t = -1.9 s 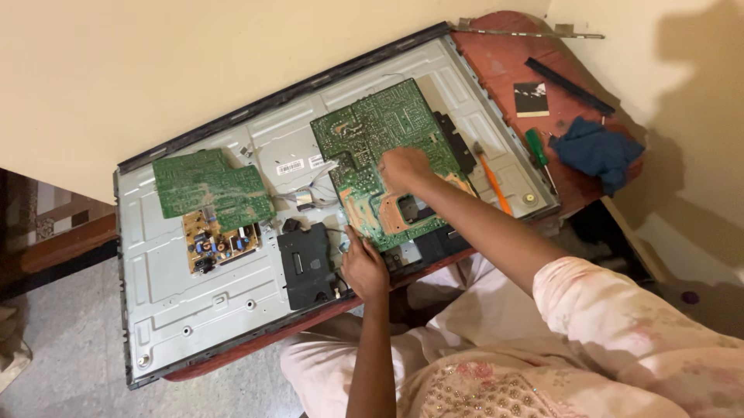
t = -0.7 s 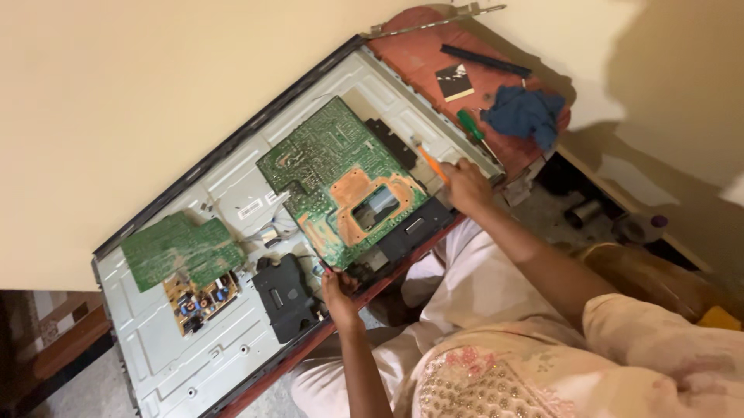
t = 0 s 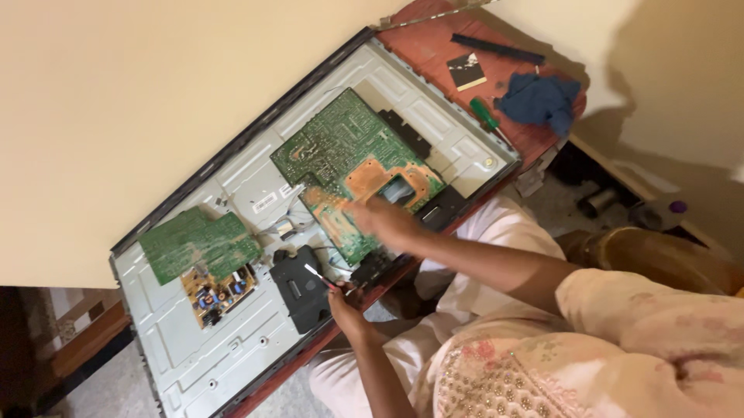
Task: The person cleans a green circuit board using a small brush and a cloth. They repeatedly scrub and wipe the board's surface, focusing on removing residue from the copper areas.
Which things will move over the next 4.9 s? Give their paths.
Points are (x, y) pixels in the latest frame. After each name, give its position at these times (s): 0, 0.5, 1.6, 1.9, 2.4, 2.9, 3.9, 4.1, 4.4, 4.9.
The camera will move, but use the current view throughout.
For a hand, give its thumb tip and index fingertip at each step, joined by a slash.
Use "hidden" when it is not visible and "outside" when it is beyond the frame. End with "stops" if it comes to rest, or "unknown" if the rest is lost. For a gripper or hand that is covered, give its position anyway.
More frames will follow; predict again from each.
orange toothbrush: (346, 208) (362, 189) (448, 159) stops
thin metal scraper tool: (324, 279) (323, 279) (390, 211) (379, 192) (374, 197) (374, 182) (367, 190) (356, 201) (412, 158) (389, 184)
left hand: (334, 289)/(341, 285) (336, 289)/(340, 280) (383, 255)/(382, 243) (348, 252)/(336, 238) (362, 258)/(340, 243) (365, 257)/(340, 241) (365, 258)/(340, 241) (365, 259)/(340, 242) (362, 259)/(337, 243) (344, 253)/(319, 252)
right hand: (364, 219)/(353, 214) (394, 207)/(375, 191) (405, 209)/(394, 200) (362, 207)/(360, 202) (359, 204)/(358, 198) (359, 196)/(358, 193) (358, 196)/(356, 192) (347, 208)/(343, 207) (387, 161)/(384, 159) (371, 191)/(371, 187)

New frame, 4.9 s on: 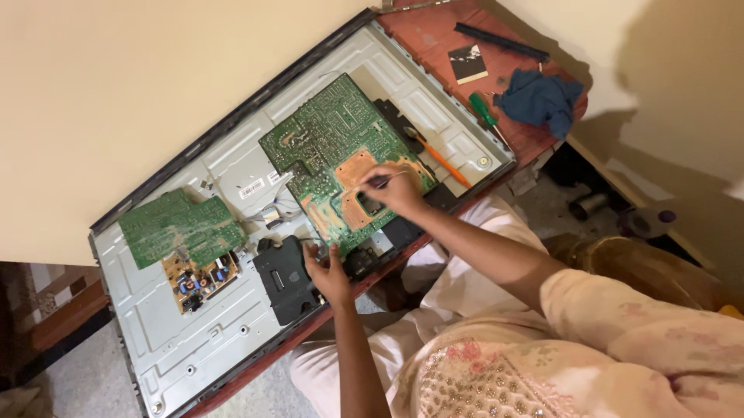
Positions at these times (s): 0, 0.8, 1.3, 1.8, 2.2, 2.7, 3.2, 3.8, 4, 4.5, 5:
orange toothbrush: (439, 158) (439, 158) (439, 158) (439, 158) (439, 158) (439, 158) (437, 158) (343, 239) (404, 161) (353, 194) (329, 234)
thin metal scraper tool: (382, 180) (353, 196) (355, 200) (350, 202) (354, 205) (407, 191) (457, 177) hidden hidden hidden hidden
left hand: (333, 247)/(308, 245) (350, 250)/(329, 238) (345, 251)/(326, 238) (350, 251)/(328, 239) (351, 251)/(327, 241) (347, 251)/(332, 239) (339, 252)/(334, 238) (328, 252)/(306, 242) (328, 252)/(313, 238) (309, 258)/(304, 238) (307, 257)/(297, 241)
right hand: (363, 187)/(364, 182) (343, 205)/(342, 201) (345, 208)/(345, 207) (345, 205)/(344, 206) (347, 207)/(348, 207) (352, 209)/(346, 204) (448, 172)/(440, 155) (362, 241)/(350, 236) (412, 170)/(402, 166) (365, 204)/(357, 203) (343, 227)/(347, 224)

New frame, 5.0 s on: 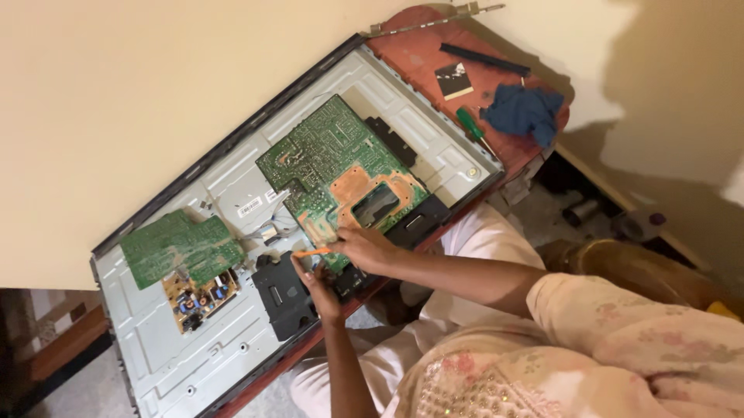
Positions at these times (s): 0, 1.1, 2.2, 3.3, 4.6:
orange toothbrush: (327, 250) (339, 265) (371, 247) (447, 167) (447, 167)
left hand: (306, 273)/(295, 258) (300, 277)/(290, 262) (305, 275)/(299, 257) (341, 266)/(314, 253) (344, 268)/(315, 254)
right hand: (340, 242)/(344, 239) (356, 259)/(351, 253) (392, 242)/(399, 250) (338, 223)/(332, 218) (325, 218)/(324, 215)

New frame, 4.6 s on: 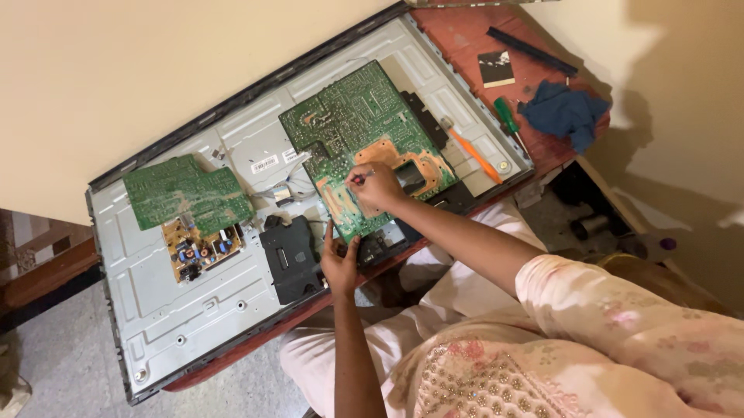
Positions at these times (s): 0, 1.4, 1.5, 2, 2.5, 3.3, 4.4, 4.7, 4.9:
thin metal scraper tool: (360, 178) (364, 180) (368, 176) (370, 175) (367, 184) (407, 190) hidden hidden hidden
right hand: (348, 186)/(347, 183) (354, 185)/(354, 182) (355, 181)/(353, 178) (364, 180)/(357, 177) (360, 188)/(361, 187) (398, 204)/(392, 164) (370, 196)/(366, 198) (373, 197)/(372, 196) (370, 199)/(364, 197)

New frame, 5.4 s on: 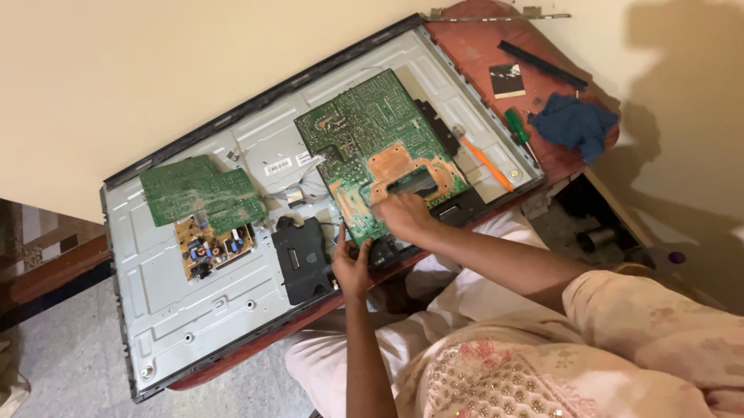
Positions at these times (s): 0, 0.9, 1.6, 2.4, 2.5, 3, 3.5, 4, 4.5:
right hand: (386, 210)/(373, 210) (379, 206)/(376, 207) (372, 200)/(368, 201) (371, 200)/(369, 200) (374, 204)/(374, 206) (375, 202)/(372, 202) (372, 200)/(369, 198) (375, 204)/(372, 204) (378, 206)/(372, 204)

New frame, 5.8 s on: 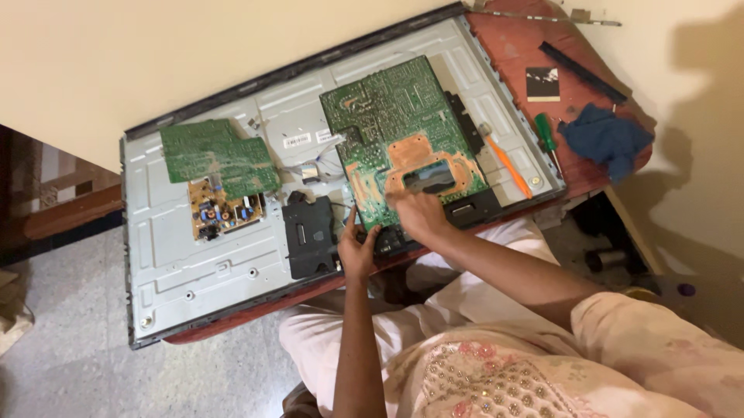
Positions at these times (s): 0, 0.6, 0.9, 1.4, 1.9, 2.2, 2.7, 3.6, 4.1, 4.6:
right hand: (400, 202)/(386, 193) (394, 190)/(383, 185) (401, 202)/(393, 199) (407, 200)/(400, 193) (402, 199)/(390, 196) (388, 180)/(379, 177) (393, 182)/(381, 176) (395, 183)/(384, 177) (424, 199)/(404, 178) (508, 171)/(513, 158)

